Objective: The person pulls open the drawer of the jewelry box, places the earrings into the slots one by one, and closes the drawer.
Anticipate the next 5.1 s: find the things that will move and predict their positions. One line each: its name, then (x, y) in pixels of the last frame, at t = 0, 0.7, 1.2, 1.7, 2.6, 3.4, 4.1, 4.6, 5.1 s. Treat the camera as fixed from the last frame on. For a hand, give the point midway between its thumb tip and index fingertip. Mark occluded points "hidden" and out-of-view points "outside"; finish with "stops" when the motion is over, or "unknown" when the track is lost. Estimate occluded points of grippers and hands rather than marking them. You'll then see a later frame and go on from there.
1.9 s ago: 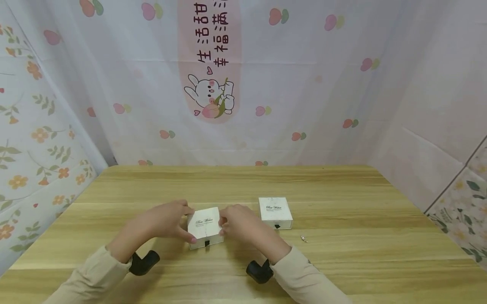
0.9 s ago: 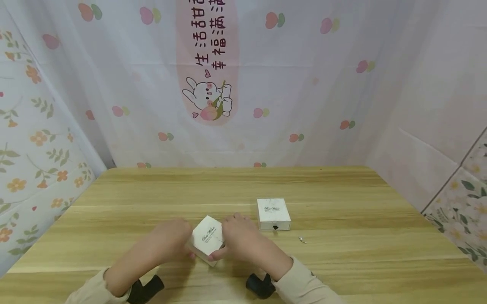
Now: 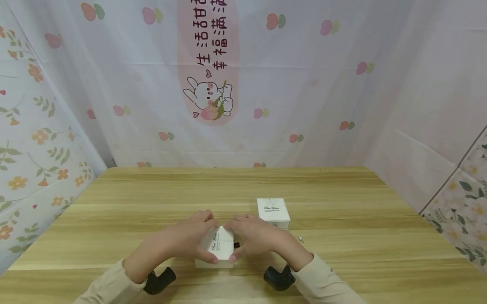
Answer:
black-lined jewelry box drawer: (235, 247) (238, 250) (240, 251) (239, 250) (241, 251) (245, 251) stops
right hand: (228, 245) (233, 248) (235, 244) (242, 253) (249, 253) (257, 243) (243, 251) (244, 251) (247, 252)

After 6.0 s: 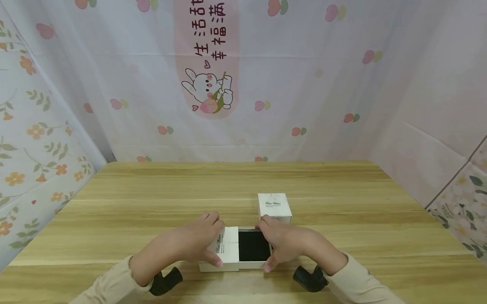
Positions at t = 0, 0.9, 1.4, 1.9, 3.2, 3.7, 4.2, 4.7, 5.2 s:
left hand: (225, 248) (225, 249) (238, 243) (255, 248) stops
right hand: (260, 249) (268, 250) (269, 251) (270, 253) (270, 250) (272, 240) (298, 225) (307, 235) (305, 235)

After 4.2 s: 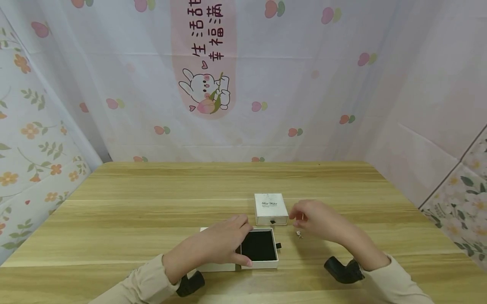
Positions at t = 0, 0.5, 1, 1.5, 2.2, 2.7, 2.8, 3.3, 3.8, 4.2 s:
right hand: (294, 224) (303, 235) (301, 235) (301, 236) (301, 236) (300, 236) (300, 235) (301, 235) (300, 233) (295, 231)

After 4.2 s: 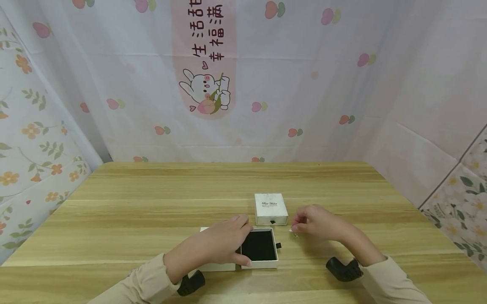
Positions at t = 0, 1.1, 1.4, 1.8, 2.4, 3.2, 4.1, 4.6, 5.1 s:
small silver earring: (291, 231) (257, 242) (255, 244) (252, 243) stops
right hand: (295, 231) (261, 243) (258, 243) (256, 242) (256, 238) (256, 240) (267, 228) (285, 224) (293, 228)

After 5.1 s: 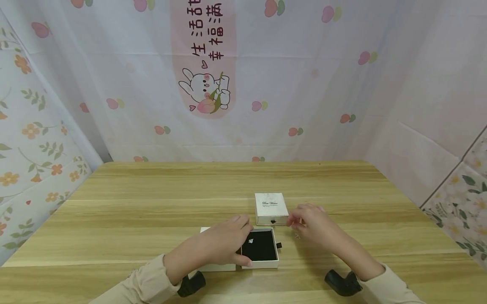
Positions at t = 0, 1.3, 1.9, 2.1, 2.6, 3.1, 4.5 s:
small silver earring: (297, 236) (297, 236) (297, 237) (297, 237) (295, 237) (291, 232) (266, 237)
right hand: (293, 227) (300, 237) (299, 238) (300, 238) (301, 237) (296, 232) (272, 236)

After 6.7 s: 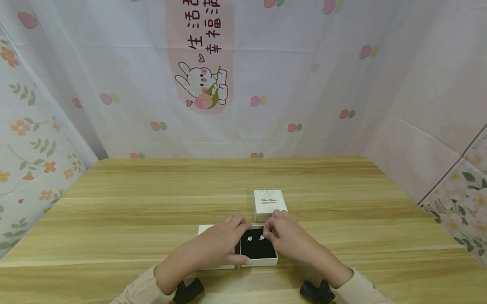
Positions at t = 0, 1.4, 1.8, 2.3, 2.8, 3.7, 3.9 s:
left hand: (254, 245) (254, 244) (254, 244) (255, 242) (231, 242) (225, 245) (226, 245)

